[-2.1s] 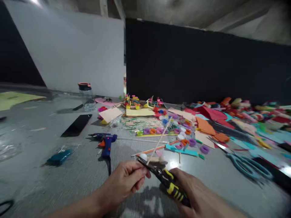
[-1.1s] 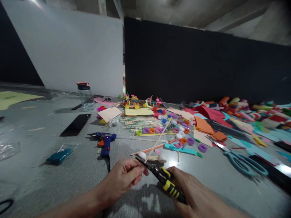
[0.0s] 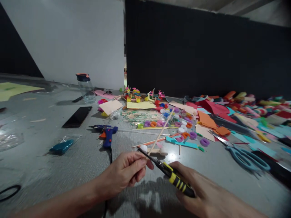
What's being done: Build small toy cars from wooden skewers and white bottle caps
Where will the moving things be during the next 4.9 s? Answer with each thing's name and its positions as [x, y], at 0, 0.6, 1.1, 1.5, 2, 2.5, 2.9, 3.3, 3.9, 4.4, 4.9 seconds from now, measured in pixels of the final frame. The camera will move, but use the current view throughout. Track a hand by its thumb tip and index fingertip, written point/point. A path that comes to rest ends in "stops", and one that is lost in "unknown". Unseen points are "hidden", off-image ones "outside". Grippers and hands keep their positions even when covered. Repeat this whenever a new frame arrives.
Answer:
black and yellow snips: [171, 174] [173, 177] [186, 178] [184, 184] [187, 182] stops
long wooden skewer: [161, 133] [160, 136] [160, 129] [170, 137] [179, 139] [174, 130] [175, 131] [173, 122] [167, 131] [166, 130] [172, 128]
short wooden skewer pieces: hidden hidden hidden hidden hidden hidden [153, 149] [155, 143] [155, 152] [156, 153] [159, 145]
left hand: [149, 160]/[152, 171] [151, 162]/[153, 175] [148, 156]/[148, 170] [152, 155]/[152, 164] [156, 145]/[152, 154] [158, 138]/[163, 144] [160, 142]/[162, 155] [159, 139]/[160, 149] [163, 144]/[168, 152] [164, 146]/[166, 154] [165, 148]/[167, 153]
right hand: [180, 192]/[167, 178] [184, 196]/[170, 179] [193, 193]/[182, 168] [181, 165]/[174, 162] [159, 142]/[162, 147] [163, 141]/[154, 143] [164, 147]/[159, 150] [169, 136]/[171, 139] [159, 135]/[164, 147] [158, 140]/[161, 147] [160, 138]/[167, 145]

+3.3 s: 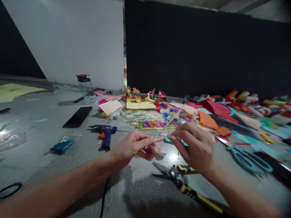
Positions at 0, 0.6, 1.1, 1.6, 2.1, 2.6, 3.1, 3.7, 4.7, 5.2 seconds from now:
long wooden skewer: [170, 122] [164, 131] [164, 131] [169, 128] [168, 126] [171, 126] [171, 129] stops
short wooden skewer pieces: [152, 143] [153, 153] [153, 153] [156, 146] [156, 145] [156, 145] hidden hidden hidden hidden
left hand: [157, 139]/[157, 149] [160, 145]/[165, 152] [161, 146]/[163, 155] [162, 148]/[165, 153] [160, 148]/[166, 155] [161, 147]/[164, 154] [162, 147]/[164, 156] [160, 147]/[162, 156] [159, 147]/[163, 152] [159, 147]/[162, 154]
right hand: [166, 136]/[168, 139] [156, 136]/[161, 147] [154, 140]/[158, 147] [157, 138]/[164, 145] [156, 138]/[163, 146] [156, 138]/[162, 147] [156, 141]/[160, 149] stops

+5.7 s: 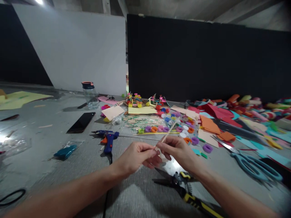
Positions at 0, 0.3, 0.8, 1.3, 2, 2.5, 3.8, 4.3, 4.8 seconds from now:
black and yellow snips: [186, 190] [186, 190] [186, 190] [186, 189] [195, 170] [189, 167] [186, 169] [190, 170] [188, 174]
long wooden skewer: [167, 134] [163, 132] [165, 132] [162, 128] [173, 125] [176, 128] [173, 135] [174, 135] [174, 138]
short wooden skewer pieces: [155, 149] [155, 148] [155, 148] [154, 143] [159, 147] [161, 149] [161, 154] stops
left hand: [160, 151]/[162, 157] [159, 147]/[161, 154] [160, 151]/[162, 158] [156, 144]/[159, 149] [162, 149]/[167, 154] [164, 154]/[169, 159] [167, 158]/[168, 165] [168, 157]/[169, 167] [166, 158]/[168, 168]
right hand: [157, 143]/[161, 152] [157, 142]/[160, 149] [154, 143]/[160, 152] [204, 202]/[188, 171] [211, 190]/[191, 157] [198, 184]/[180, 160] [200, 188]/[180, 164] [196, 187]/[181, 161] [201, 192]/[184, 170]

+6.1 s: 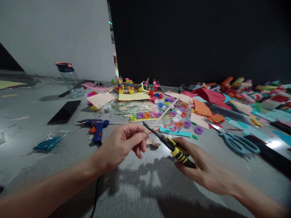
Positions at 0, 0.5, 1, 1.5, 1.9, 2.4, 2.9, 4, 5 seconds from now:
black and yellow snips: [175, 150] [176, 171] [174, 174] stops
long wooden skewer: [163, 115] [159, 105] [171, 131] hidden hidden hidden hidden [163, 135] [156, 139]
short wooden skewer pieces: hidden hidden hidden hidden hidden hidden [148, 136] [148, 138] [148, 144]
left hand: [149, 133]/[147, 142] [144, 128]/[142, 133] [152, 143]/[146, 158] [147, 142]/[147, 150] [149, 138]/[147, 147] [148, 137]/[150, 142] [152, 140]/[152, 147] [153, 140]/[155, 144] [154, 143]/[153, 150]
right hand: [178, 163]/[169, 144] [187, 180]/[176, 159] [163, 143]/[157, 141] [157, 136]/[155, 143] [162, 128]/[158, 132] [158, 131]/[157, 133] [167, 145]/[169, 146] [162, 143]/[157, 143] [157, 138]/[159, 145]

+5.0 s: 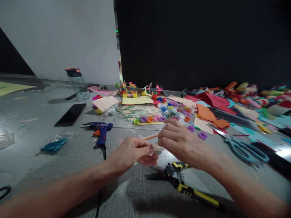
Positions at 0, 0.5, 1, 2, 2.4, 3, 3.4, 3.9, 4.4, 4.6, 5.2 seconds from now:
black and yellow snips: [179, 180] [179, 180] [179, 180] [179, 180] [179, 180] [179, 180] [180, 179] [202, 166] [188, 163] stops
long wooden skewer: [160, 144] [160, 142] [172, 123] [163, 131] [162, 131] [162, 130] [162, 127] [164, 128] [167, 131] stops
short wooden skewer pieces: [152, 148] [152, 149] [154, 145] [153, 147] [153, 146] [152, 144] [153, 142] [153, 142] [156, 147] stops
left hand: [158, 148]/[157, 154] [159, 147]/[157, 155] [159, 148]/[158, 153] [157, 150]/[161, 155] [157, 149]/[161, 154] [158, 146]/[160, 150] [158, 144]/[160, 147] [158, 147]/[161, 149] [161, 153]/[163, 156] stops
right hand: [161, 143]/[164, 150] [160, 143]/[162, 151] [170, 130]/[171, 132] [150, 140]/[156, 148] [150, 140]/[154, 149] [152, 138]/[152, 145] [197, 194]/[180, 161] [211, 181]/[197, 152] [197, 176]/[179, 155] [196, 177]/[178, 157] [194, 179]/[177, 155]

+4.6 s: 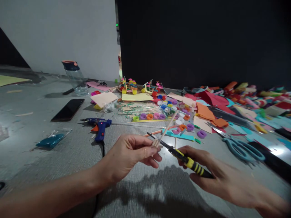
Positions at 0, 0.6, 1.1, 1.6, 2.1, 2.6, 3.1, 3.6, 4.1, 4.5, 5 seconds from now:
black and yellow snips: [187, 160] [188, 161] [188, 162] [188, 162] [188, 162] [189, 162] [189, 163] [186, 163] [187, 163] [185, 164] [195, 165]
left hand: [161, 150]/[164, 154] [161, 152]/[164, 154] [161, 152]/[165, 156] [160, 151]/[165, 153] [161, 151]/[166, 153] [161, 151]/[166, 153] [162, 156]/[166, 160] [162, 151]/[162, 157] [162, 151]/[161, 161] [161, 151]/[161, 161] [160, 145]/[160, 156]
right hand: [194, 175]/[177, 154] [193, 176]/[176, 152] [194, 177]/[175, 153] [191, 176]/[177, 152] [192, 178]/[176, 153] [192, 176]/[177, 153] [197, 178]/[178, 155] [198, 179]/[180, 161] [190, 175]/[177, 160] [196, 180]/[178, 164] [202, 176]/[193, 154]

